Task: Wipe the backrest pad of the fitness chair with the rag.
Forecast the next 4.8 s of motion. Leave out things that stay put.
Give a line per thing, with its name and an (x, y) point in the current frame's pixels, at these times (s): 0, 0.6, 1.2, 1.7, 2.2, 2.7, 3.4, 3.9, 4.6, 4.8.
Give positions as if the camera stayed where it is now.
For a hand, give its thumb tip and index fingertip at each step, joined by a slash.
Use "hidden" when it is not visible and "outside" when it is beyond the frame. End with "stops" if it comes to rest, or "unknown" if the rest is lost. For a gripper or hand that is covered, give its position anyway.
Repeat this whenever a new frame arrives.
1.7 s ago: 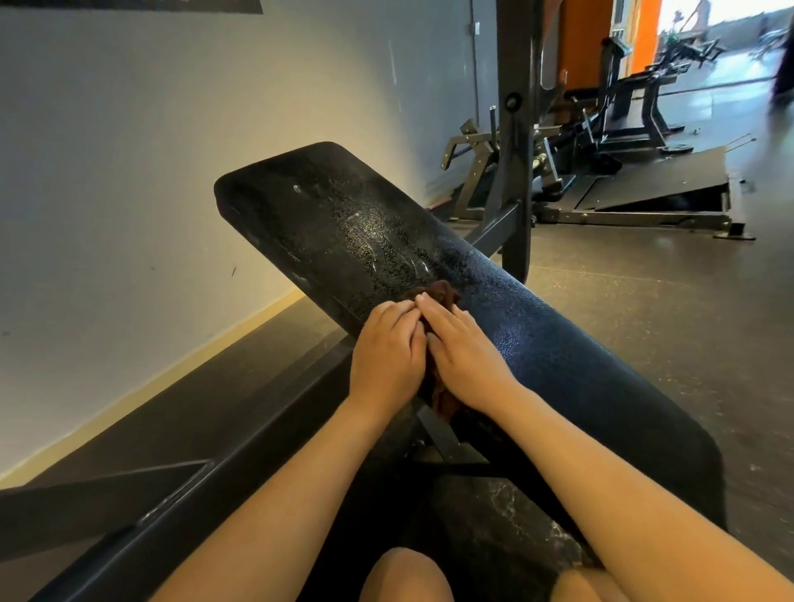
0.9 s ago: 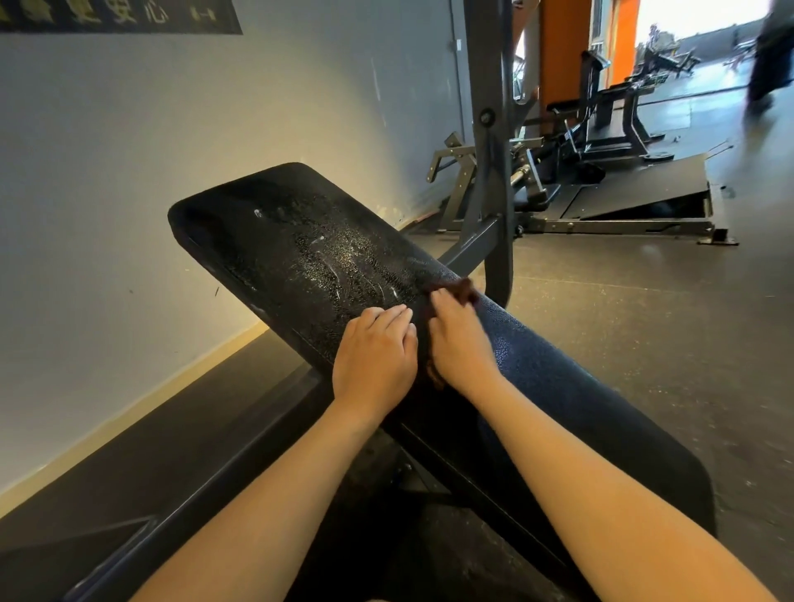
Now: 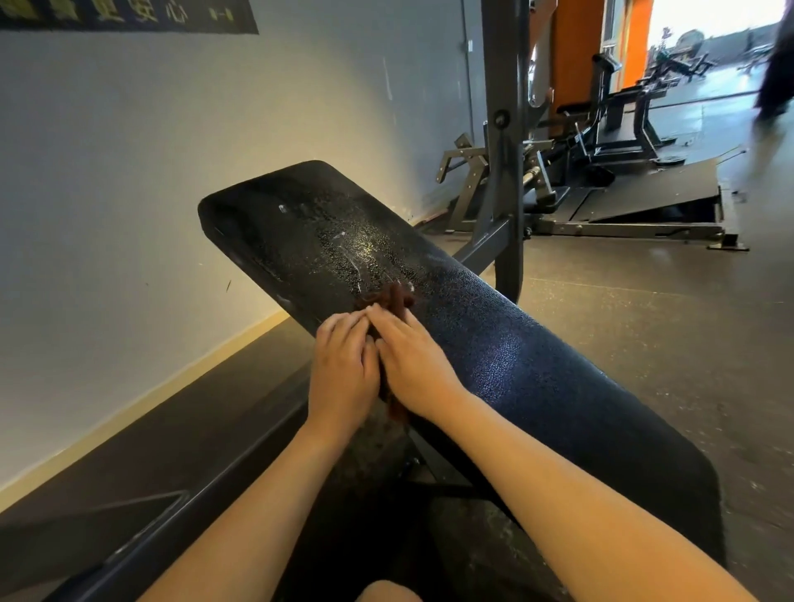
dark brown rag: (392, 329) (392, 321) (412, 304) (356, 339) (331, 374) (287, 321) (303, 337) (315, 337) (315, 335) (326, 354)
left hand: (364, 335)/(366, 315) (363, 332)/(361, 307) (360, 335)/(360, 309) (328, 354)/(326, 323) (311, 350)/(310, 317) (270, 303)/(257, 282) (315, 347)/(305, 316) (322, 348)/(318, 316) (311, 312)/(312, 289) (330, 326)/(337, 305)
right hand: (387, 340)/(374, 308) (402, 317)/(388, 290) (402, 299)/(403, 271) (340, 334)/(335, 300) (326, 341)/(317, 312) (312, 316)/(304, 293) (322, 317)/(314, 300) (334, 316)/(323, 301) (351, 320)/(346, 302) (349, 325)/(344, 303)

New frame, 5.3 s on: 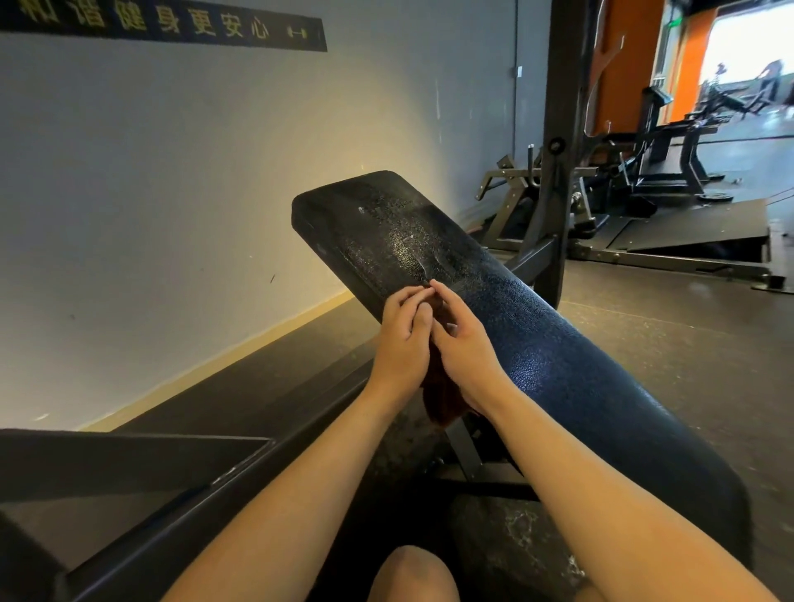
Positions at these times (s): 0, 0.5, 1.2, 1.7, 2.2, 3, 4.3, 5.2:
dark brown rag: (438, 356) (417, 320) (450, 310) (452, 316) (483, 274) (419, 270) (457, 257) (506, 221)
left hand: (421, 304)/(430, 289) (392, 308)/(396, 289) (409, 313)/(409, 293) (410, 314)/(410, 293) (425, 271)/(425, 264) (393, 267)/(391, 262) (446, 259)/(439, 262) (494, 220)/(501, 218)
right hand: (426, 317)/(428, 281) (404, 315)/(390, 289) (443, 299)/(436, 273) (451, 301)/(444, 274) (478, 259)/(475, 239) (424, 265)/(414, 244) (462, 261)/(452, 244) (515, 207)/(511, 197)

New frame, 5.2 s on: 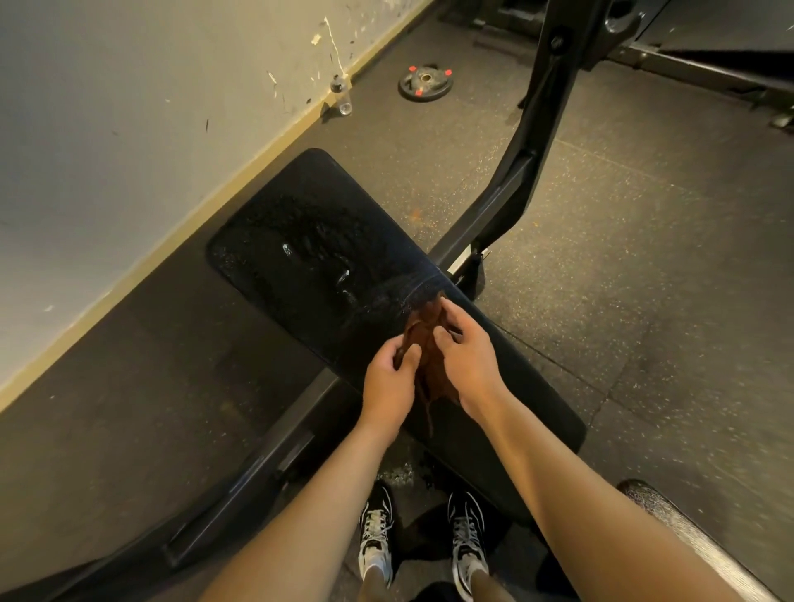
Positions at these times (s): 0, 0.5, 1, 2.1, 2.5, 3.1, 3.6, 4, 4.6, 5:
dark brown rag: (428, 348) (446, 351) (450, 375) (454, 371) (457, 367) (441, 344) (427, 330) (435, 292) (423, 282) (413, 298)
left hand: (416, 346)/(425, 337) (419, 335)/(421, 326) (451, 360)/(413, 323) (419, 361)/(412, 360) (431, 348)/(430, 349) (422, 327)/(418, 306) (412, 311)/(427, 304) (408, 304)/(406, 283) (395, 317)/(396, 291) (395, 320)/(395, 293)
right hand: (440, 327)/(442, 294) (473, 339)/(468, 316) (459, 359)/(449, 337) (499, 349)/(488, 338) (483, 337)/(476, 338) (467, 333)/(465, 327) (444, 313)/(434, 296) (443, 285)/(442, 262) (426, 295)/(420, 270) (411, 313)/(404, 289)

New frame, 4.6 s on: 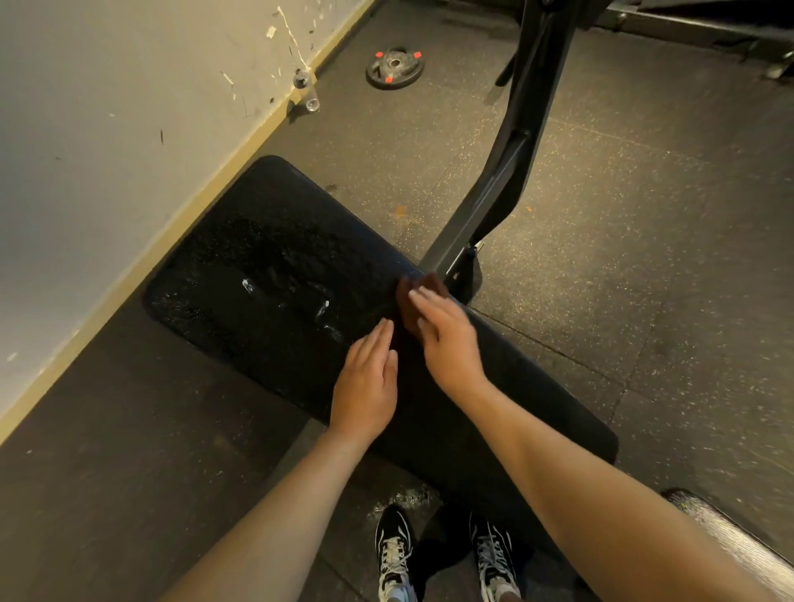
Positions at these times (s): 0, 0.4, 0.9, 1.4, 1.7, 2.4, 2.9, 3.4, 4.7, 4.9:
dark brown rag: (421, 304) (410, 326) (421, 339) (386, 362) (388, 326) (339, 372) (309, 369) (304, 357) (318, 315) (308, 307)
left hand: (392, 352)/(388, 318) (391, 355)/(388, 321) (395, 362)/(394, 330) (355, 397)/(351, 364) (342, 401)/(338, 367) (301, 412)/(300, 375) (275, 409)/(276, 370) (262, 396)/(264, 360) (267, 385)/(266, 350) (279, 374)/(279, 342)
right hand: (425, 320)/(415, 290) (409, 345)/(399, 315) (422, 360)/(414, 326) (389, 368)/(382, 334) (388, 337)/(380, 302) (325, 404)/(318, 367) (290, 404)/(282, 367) (289, 391)/(290, 345) (304, 341)/(312, 297) (313, 329)/(306, 288)

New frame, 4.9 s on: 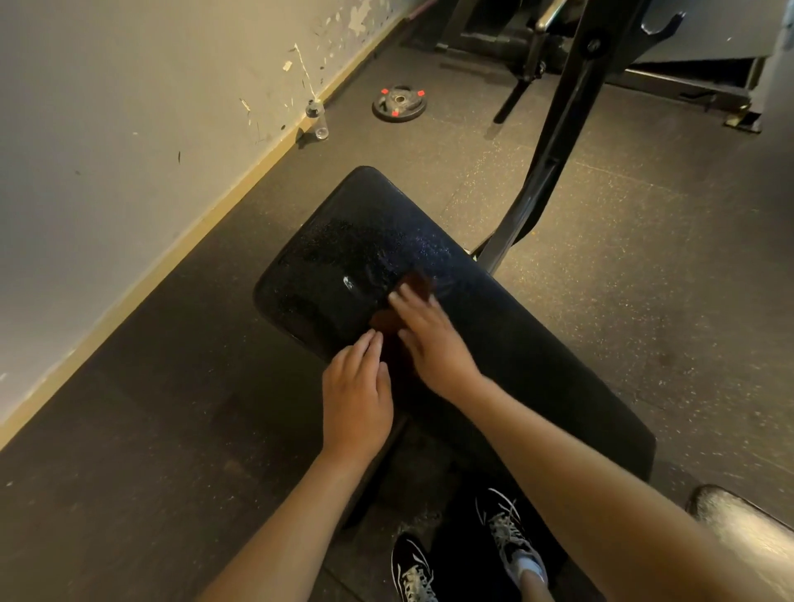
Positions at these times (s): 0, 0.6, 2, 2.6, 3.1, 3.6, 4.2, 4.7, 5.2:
dark brown rag: (402, 305) (463, 240) (417, 275) (397, 287) (315, 373) (268, 343) (286, 351) (279, 333) (272, 322)
left hand: (382, 367)/(376, 338) (410, 346)/(401, 318) (395, 354)/(381, 326) (352, 367)/(344, 337) (307, 384)/(299, 357) (270, 334)/(251, 319) (312, 347)/(312, 321) (304, 339)/(283, 318) (310, 334)/(288, 306)
right hand: (407, 326)/(401, 287) (453, 260)/(456, 225) (429, 304)/(417, 264) (397, 316)/(390, 277) (321, 377)/(316, 348) (314, 345)/(307, 310) (333, 344)/(317, 317) (319, 328)/(306, 300) (315, 322)/(303, 296)

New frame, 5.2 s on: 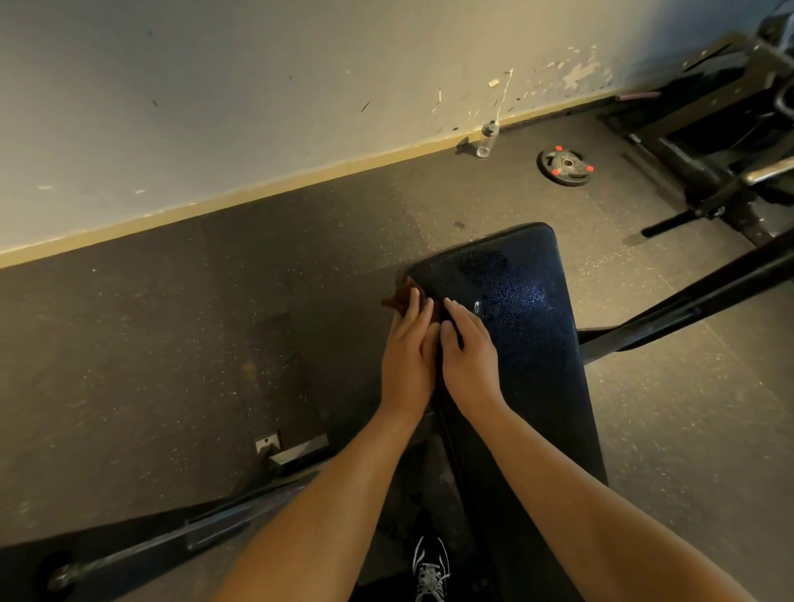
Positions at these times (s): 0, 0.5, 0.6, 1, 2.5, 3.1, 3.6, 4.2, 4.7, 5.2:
dark brown rag: (411, 300) (417, 314) (421, 332) (482, 353) (523, 325) (542, 332) (543, 319) (582, 320) (564, 304) (493, 303)
left hand: (433, 328)/(429, 296) (436, 331)/(430, 306) (444, 354)/(438, 327) (474, 355)/(481, 333) (506, 346)/(506, 319) (492, 348)/(494, 320) (497, 353)/(498, 323) (531, 349)/(531, 322) (526, 346)/(524, 320) (459, 337)/(460, 307)
right hand: (448, 323)/(448, 297) (462, 355)/(461, 326) (465, 356)/(465, 327) (485, 366)/(489, 329) (516, 343)/(520, 310) (552, 325)/(561, 297) (528, 333)/(544, 300) (565, 333)/(582, 305) (539, 322)/(555, 292) (472, 329)/(477, 292)

